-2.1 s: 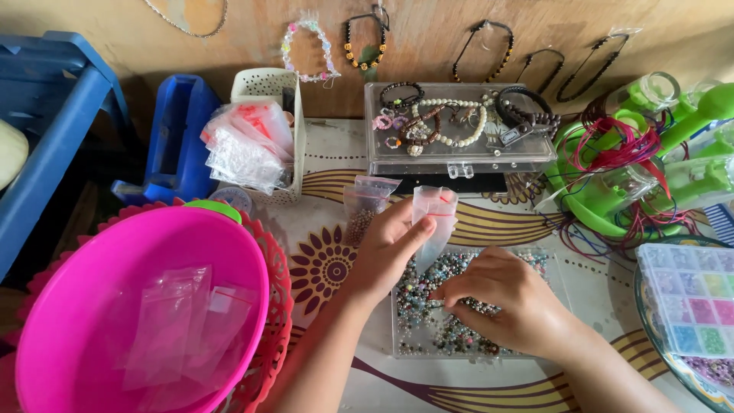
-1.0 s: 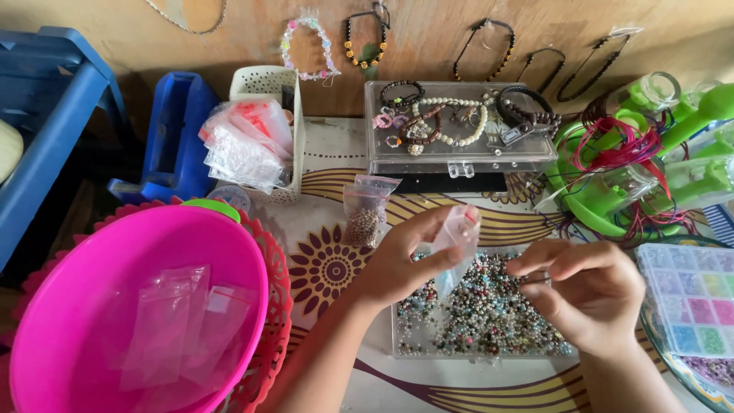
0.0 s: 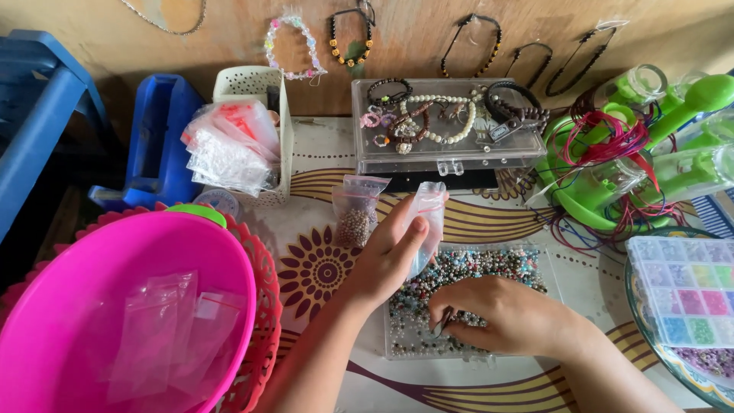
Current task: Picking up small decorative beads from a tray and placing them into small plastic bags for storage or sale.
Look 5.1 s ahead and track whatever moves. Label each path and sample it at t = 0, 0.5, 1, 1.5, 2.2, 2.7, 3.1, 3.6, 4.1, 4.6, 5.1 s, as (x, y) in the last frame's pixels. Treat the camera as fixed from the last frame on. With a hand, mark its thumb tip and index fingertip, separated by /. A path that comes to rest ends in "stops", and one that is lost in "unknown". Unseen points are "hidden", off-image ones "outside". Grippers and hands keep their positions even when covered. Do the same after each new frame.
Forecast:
small clear zip bag with red seal: (427, 220) (439, 227) (464, 264) (461, 270) (453, 257) (458, 266) (459, 268) (458, 270) (452, 259) (456, 270) (418, 224)
small metal tweezers: (445, 318) (441, 326) (509, 256) (491, 271) hidden hidden hidden (541, 272) (528, 293) (515, 315) (473, 288)
left hand: (425, 220)/(450, 196) (442, 239)/(458, 207) (463, 287)/(476, 246) (459, 282)/(486, 266) (462, 282)/(468, 244) (464, 298)/(472, 247) (467, 299)/(475, 253) (464, 302)/(476, 252) (464, 294)/(461, 236) (466, 303)/(471, 255) (417, 222)/(434, 202)
right hand: (444, 328)/(434, 322) (440, 332)/(431, 326) (518, 270)/(542, 257) (484, 280)/(492, 276) (456, 325)/(453, 332) (467, 329)/(458, 335) (458, 334)/(455, 343) (542, 279)/(563, 266) (478, 317)/(459, 320) (523, 318)/(537, 318) (475, 299)/(472, 300)

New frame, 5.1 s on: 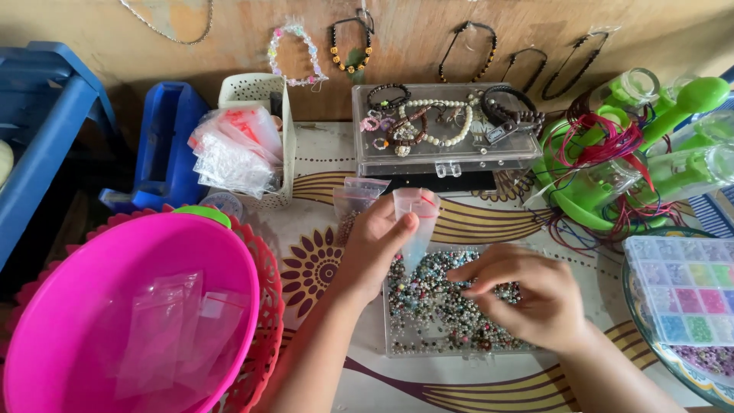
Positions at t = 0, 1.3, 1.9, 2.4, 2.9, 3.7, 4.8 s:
small clear zip bag with red seal: (416, 223) (439, 228) (420, 212) (423, 216) (424, 219) (428, 225) (430, 230)
small metal tweezers: (470, 285) (517, 255) hidden hidden hidden hidden hidden
left hand: (415, 220)/(432, 201) (448, 248)/(461, 220) (435, 226)/(431, 188) (438, 230)/(437, 193) (439, 234)/(438, 196) (444, 243)/(441, 201) (449, 247)/(446, 205)
right hand: (472, 295)/(469, 296) (516, 268)/(531, 265) (410, 309)/(410, 315) (415, 312)/(410, 313) (409, 318)/(403, 313) (456, 304)/(443, 296) (428, 311)/(421, 310)

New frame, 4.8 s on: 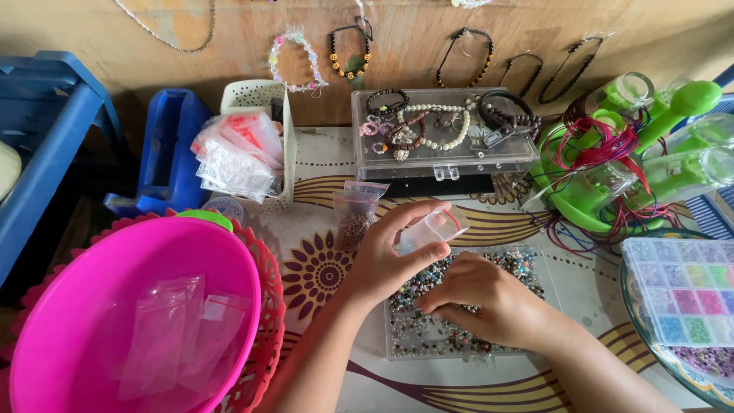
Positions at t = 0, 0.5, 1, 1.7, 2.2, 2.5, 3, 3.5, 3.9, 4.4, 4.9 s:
small clear zip bag with red seal: (430, 232) (432, 233) (429, 231) (425, 224) (426, 231) (412, 216) (413, 217) (433, 239) (430, 229) stops
small metal tweezers: hidden hidden (503, 253) (502, 250) (501, 248) (508, 246) (520, 243) (532, 240) (442, 302) (462, 278) (447, 277)
left hand: (448, 248)/(445, 207) (449, 250)/(446, 208) (444, 252)/(447, 209) (440, 241)/(439, 201) (442, 253)/(445, 208) (424, 234)/(422, 190) (428, 235)/(427, 192) (449, 262)/(449, 213) (442, 251)/(443, 206) (440, 249)/(436, 200) (443, 245)/(438, 199)
right hand: (429, 312)/(422, 312) (430, 317)/(423, 322) (509, 267)/(514, 261) (427, 302)/(422, 303) (503, 260)/(511, 253) (419, 305)/(412, 303) (428, 309)/(421, 307) (517, 257)/(538, 220) (449, 322)/(453, 317) (459, 295)/(448, 279) (443, 288)/(442, 278)

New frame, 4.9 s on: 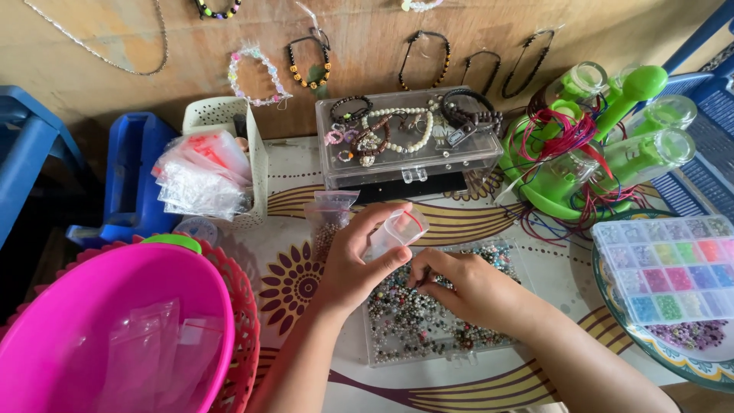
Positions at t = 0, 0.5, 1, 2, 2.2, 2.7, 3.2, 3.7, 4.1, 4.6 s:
small clear zip bag with red seal: (395, 233) (402, 240) (401, 240) (418, 270) (418, 261) (415, 255) (417, 256) (422, 271) (422, 265) (419, 263)
small metal tweezers: (422, 279) (471, 261) (439, 291) (492, 247) (497, 283) (468, 276) (450, 310) (520, 268) (498, 325) (477, 331)
left hand: (411, 248)/(405, 202) (422, 260)/(416, 210) (424, 263)/(417, 211) (437, 295)/(443, 249) (437, 289)/(441, 239) (436, 280)/(434, 226) (434, 278)/(437, 233) (440, 298)/(447, 252) (438, 291)/(442, 244) (436, 287)/(442, 241)
right hand: (419, 290)/(417, 280) (458, 277)/(467, 260) (441, 301)/(414, 275) (492, 260)/(510, 251) (495, 299)/(478, 271) (461, 287)/(463, 265) (446, 317)/(445, 308) (503, 281)/(523, 266) (496, 335)/(490, 322) (476, 333)/(476, 329)

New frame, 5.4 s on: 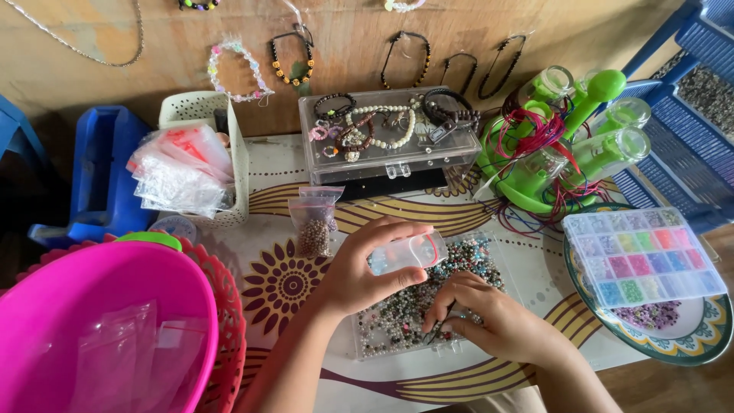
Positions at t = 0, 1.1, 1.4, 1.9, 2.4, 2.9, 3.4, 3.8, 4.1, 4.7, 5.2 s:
small clear zip bag with red seal: (407, 254) (410, 259) (410, 261) (412, 261) stops
small metal tweezers: (440, 321) (471, 316) (471, 316) (463, 321) (504, 275) (482, 312) (525, 264) (493, 292) (510, 306) (484, 302) (500, 309)
left hand: (425, 277)/(429, 231) (426, 284)/(432, 237) (427, 285)/(432, 239) (429, 286)/(433, 240) (430, 293)/(435, 247) stops
right hand: (440, 316)/(432, 325) (481, 310)/(479, 317) (485, 311)/(486, 314) (476, 315)/(474, 320) (511, 280)/(523, 281) (491, 312)/(491, 316) (534, 269)/(535, 254) (491, 295)/(485, 292) (508, 316)/(502, 302) (489, 311)/(481, 301) (508, 313)/(493, 303)

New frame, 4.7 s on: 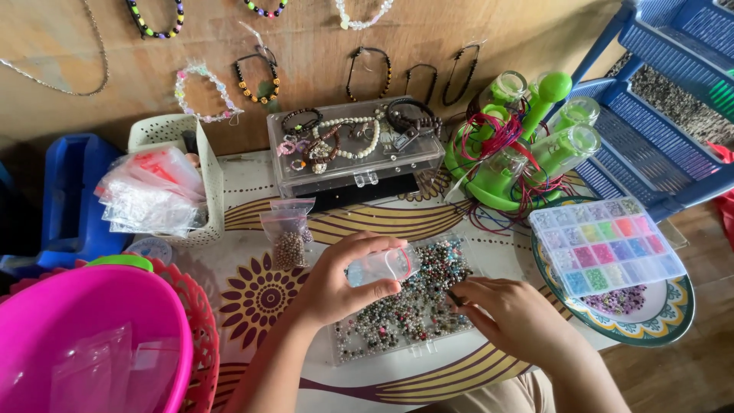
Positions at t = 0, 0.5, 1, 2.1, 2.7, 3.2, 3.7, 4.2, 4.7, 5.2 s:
small clear zip bag with red seal: (382, 267) (381, 267) (381, 270) (392, 279) stops
small metal tweezers: (456, 298) (469, 304) (466, 302) (483, 303) (474, 306) (467, 319) (462, 321) (473, 284) (447, 317) (476, 285)
left hand: (398, 289)/(402, 246) (397, 289)/(401, 246) (401, 294)/(403, 249) (409, 304)/(415, 261) (409, 304)/(416, 263) (408, 304)/(413, 260) (408, 305)/(414, 260) (407, 303)/(414, 260) stops
right hand: (461, 307)/(454, 298) (477, 307)/(462, 299) (481, 301)/(477, 303) (498, 303)/(493, 307) (488, 307)/(481, 304) (475, 319)/(467, 316) (466, 320)/(460, 317) (481, 288)/(489, 288) (452, 316)/(449, 317) (478, 289)/(491, 285)

